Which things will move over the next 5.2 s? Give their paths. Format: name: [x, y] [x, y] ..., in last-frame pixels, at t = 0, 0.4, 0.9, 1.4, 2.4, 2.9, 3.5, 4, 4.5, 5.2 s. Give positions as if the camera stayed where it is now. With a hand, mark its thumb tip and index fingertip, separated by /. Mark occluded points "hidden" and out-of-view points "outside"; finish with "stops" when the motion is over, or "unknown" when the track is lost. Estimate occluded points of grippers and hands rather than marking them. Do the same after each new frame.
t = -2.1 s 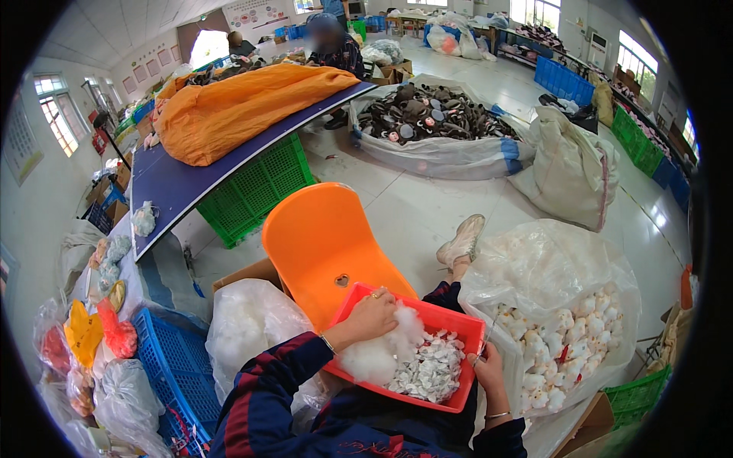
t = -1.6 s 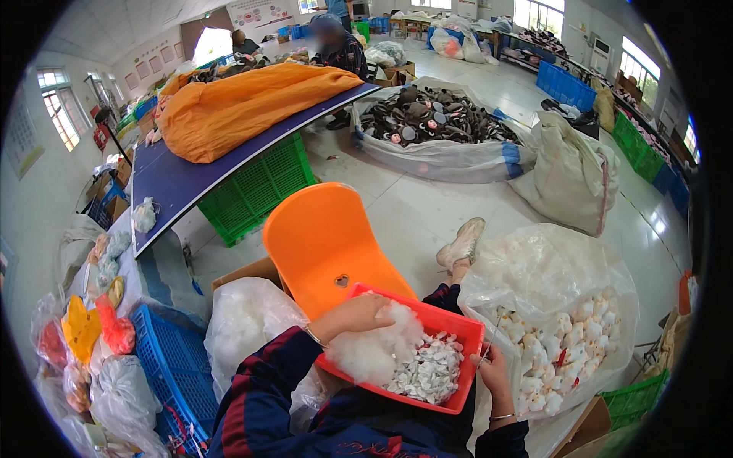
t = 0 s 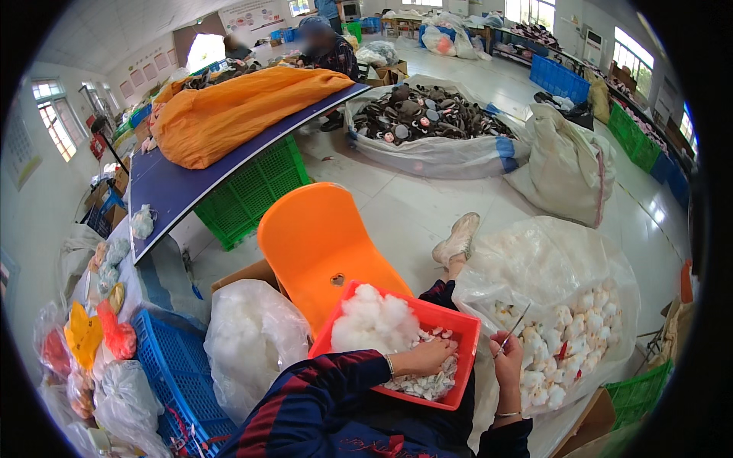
metal forceps: [511, 332] [508, 338] [498, 340] [456, 346] [440, 361] [437, 365] [438, 369] [431, 369] [434, 385] [436, 381]
small white fabric piece: hidden hidden [424, 350] [435, 355] [415, 345] [416, 351] [418, 351] [404, 354] [412, 366] [410, 359]
left hand: [443, 363]/[452, 350] [441, 360]/[440, 354] [422, 359]/[435, 349] [429, 356]/[436, 350] [410, 336]/[416, 340] [414, 341]/[417, 345] [415, 343]/[417, 346] [412, 348]/[411, 346] [424, 374]/[428, 374] [417, 364]/[416, 366]
right hand: [491, 343]/[497, 334] [490, 345]/[493, 340] [474, 354]/[478, 344] [440, 360]/[444, 352] [458, 384]/[457, 365] [452, 388]/[456, 365] [448, 393]/[451, 375] [430, 397]/[440, 380] [437, 406]/[440, 395] [444, 408]/[454, 402]

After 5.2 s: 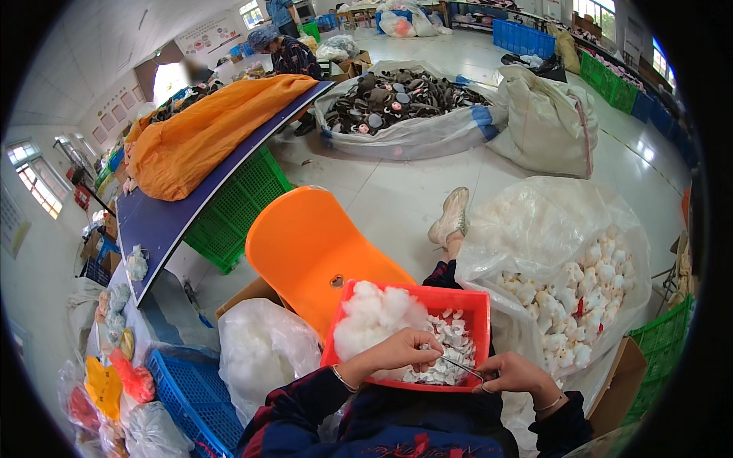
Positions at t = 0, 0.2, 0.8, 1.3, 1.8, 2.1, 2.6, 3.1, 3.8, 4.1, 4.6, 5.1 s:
metal forceps: [462, 366] [461, 368] [457, 350] [463, 359] [458, 360] [457, 359] [457, 360] [455, 361] [460, 375] [459, 379] [462, 383] [465, 387]
small white fabric piece: [429, 349] [426, 350] [423, 341] [430, 345] [432, 342] [430, 338] [434, 343] [433, 344] [435, 359] [432, 364] [434, 367] [434, 370]
left hand: [438, 353]/[438, 356] [428, 354]/[428, 356] [424, 335]/[419, 352] [426, 339]/[427, 337] [426, 335]/[428, 337] [425, 335]/[427, 337] [429, 338]/[432, 339] [428, 340]/[429, 338] [434, 359]/[436, 358] [427, 365]/[426, 362] [427, 370]/[429, 367] [432, 378]/[449, 364]
right hand: [475, 393]/[484, 383] [475, 392]/[485, 383] [489, 373]/[491, 358] [492, 376]/[491, 358] [473, 383]/[475, 367] [472, 385]/[476, 368] [467, 385]/[472, 370] [458, 392]/[468, 372] [470, 398]/[473, 385] [475, 402]/[477, 391] [477, 407]/[477, 399] [479, 409]/[480, 403]

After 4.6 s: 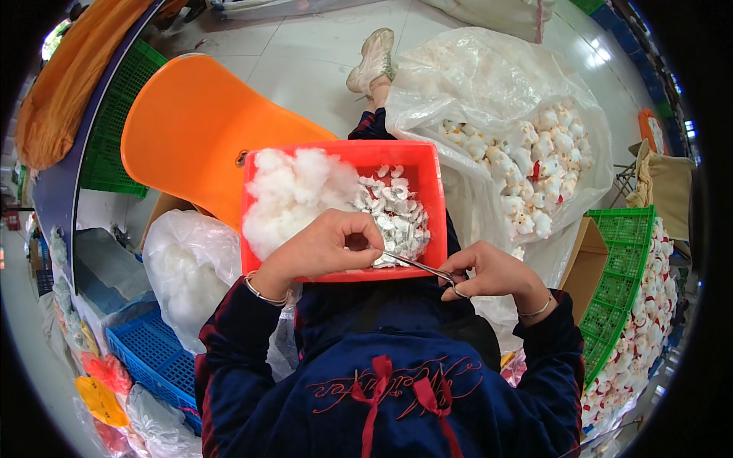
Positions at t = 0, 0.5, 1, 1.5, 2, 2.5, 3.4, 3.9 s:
metal forceps: [421, 267] [425, 271] [430, 268] [427, 266] [431, 265] [437, 260] [430, 236] [421, 237]
small white fabric piece: [381, 251] [382, 255] [387, 251] [387, 252] [396, 255] [397, 253] [395, 216] [393, 201]
left hand: [373, 257]/[375, 253] [382, 268]/[400, 247] [373, 255]/[383, 247] [381, 253]/[379, 252] [385, 258]/[398, 250] [387, 251]/[395, 247] [388, 220]/[392, 211] [385, 204]/[386, 196]
right hand: [446, 298]/[444, 286] [449, 301]/[447, 291] [454, 302]/[452, 291] [455, 298]/[454, 282] [457, 296]/[457, 279] [467, 288]/[466, 270] [453, 275]/[463, 266] [432, 279]/[436, 270]

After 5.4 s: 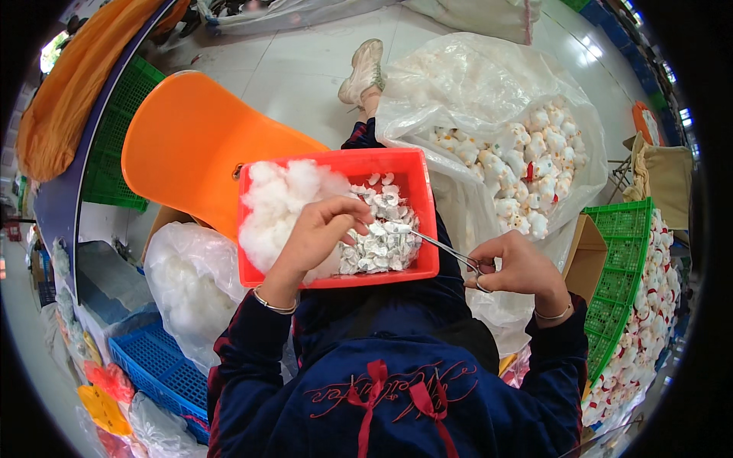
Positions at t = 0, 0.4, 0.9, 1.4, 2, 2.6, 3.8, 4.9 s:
metal forceps: [449, 251] [439, 247] [423, 241] [408, 240] [356, 190] [417, 235] [461, 210] [407, 239]
small white fabric piece: [401, 229] [392, 228] [382, 226] [372, 217] [308, 209] [307, 212] [343, 189] [366, 187]
small tuft of white cotton: hidden hidden hidden hidden hidden [369, 201] [419, 172] [378, 209]
left hand: [352, 219]/[367, 213] [384, 228]/[385, 232] [380, 224]/[380, 232] [378, 225]/[380, 220] [312, 213]/[309, 211] [309, 219]/[310, 218] [343, 192]/[350, 188] [368, 192]/[372, 193]
right hand: [470, 286]/[475, 274] [464, 284]/[467, 265] [451, 275]/[452, 259] [428, 282]/[433, 254] [380, 214]/[382, 188] [433, 267]/[421, 246] [458, 240]/[456, 215] [437, 268]/[434, 229]

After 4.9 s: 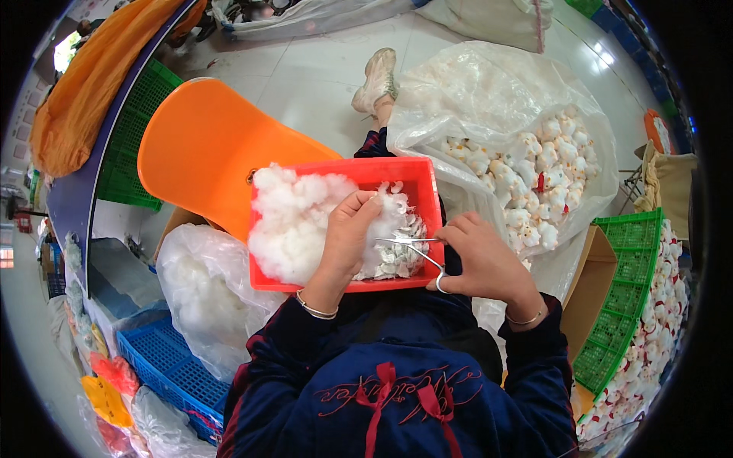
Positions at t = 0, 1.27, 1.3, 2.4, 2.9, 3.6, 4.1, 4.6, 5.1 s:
metal forceps: [415, 247] [433, 240] [433, 240] [423, 235] [424, 234] [418, 233] [422, 234] [415, 239] [414, 233]
small white fabric piece: [376, 196] [387, 219] [387, 219] [384, 222] [363, 214] [377, 230] [373, 216] [372, 223] [371, 216]
small tuft of white cotton: [387, 218] [405, 225] [406, 225] [400, 219] [384, 213] [396, 233] [388, 222] [388, 230] [386, 218]
left hand: [377, 201]/[382, 202] [390, 229]/[394, 222] [391, 229]/[395, 223] [384, 222]/[388, 225] [367, 217]/[370, 219] [381, 232]/[383, 225] [370, 220]/[378, 216] [376, 224]/[378, 226] [379, 219]/[382, 220]
right hand: [442, 277]/[441, 239] [457, 267]/[449, 242] [456, 268]/[448, 243] [455, 260]/[451, 241] [458, 260]/[454, 227] [455, 269]/[454, 229] [458, 262]/[450, 238] [446, 269]/[444, 239] [448, 263]/[445, 243]

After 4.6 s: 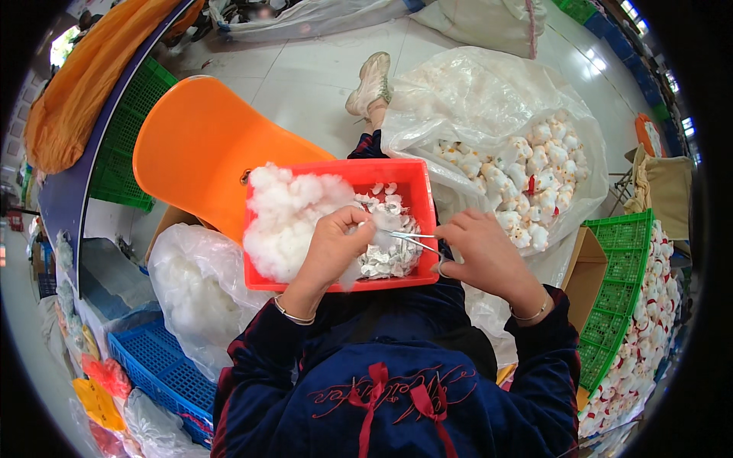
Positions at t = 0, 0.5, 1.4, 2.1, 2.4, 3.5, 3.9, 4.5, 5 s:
metal forceps: [410, 238] [409, 232] [411, 236] [409, 231] [407, 230] [411, 226] [407, 229] [403, 226] [388, 250]
small white fabric piece: [368, 222] [367, 216] [370, 221] [364, 218] [358, 210] [363, 217] [369, 220] [364, 212] [373, 201]
small tuft of white cotton: [384, 229] [382, 217] [382, 226] [377, 219] [370, 213] hidden hidden hidden hidden
left hand: [372, 223]/[373, 226] [374, 219]/[377, 220] [373, 222]/[378, 218] [372, 218]/[375, 219] [360, 210]/[365, 214] [368, 223]/[375, 213] [369, 221]/[379, 215] [361, 213]/[370, 209] [369, 213]/[369, 195]
right hand: [441, 267]/[438, 238] [442, 262]/[439, 242] [444, 263]/[435, 240] [441, 259]/[436, 233] [428, 263]/[432, 225] [450, 255]/[438, 233] [443, 257]/[434, 234] [437, 259]/[430, 233] [381, 280]/[389, 284]

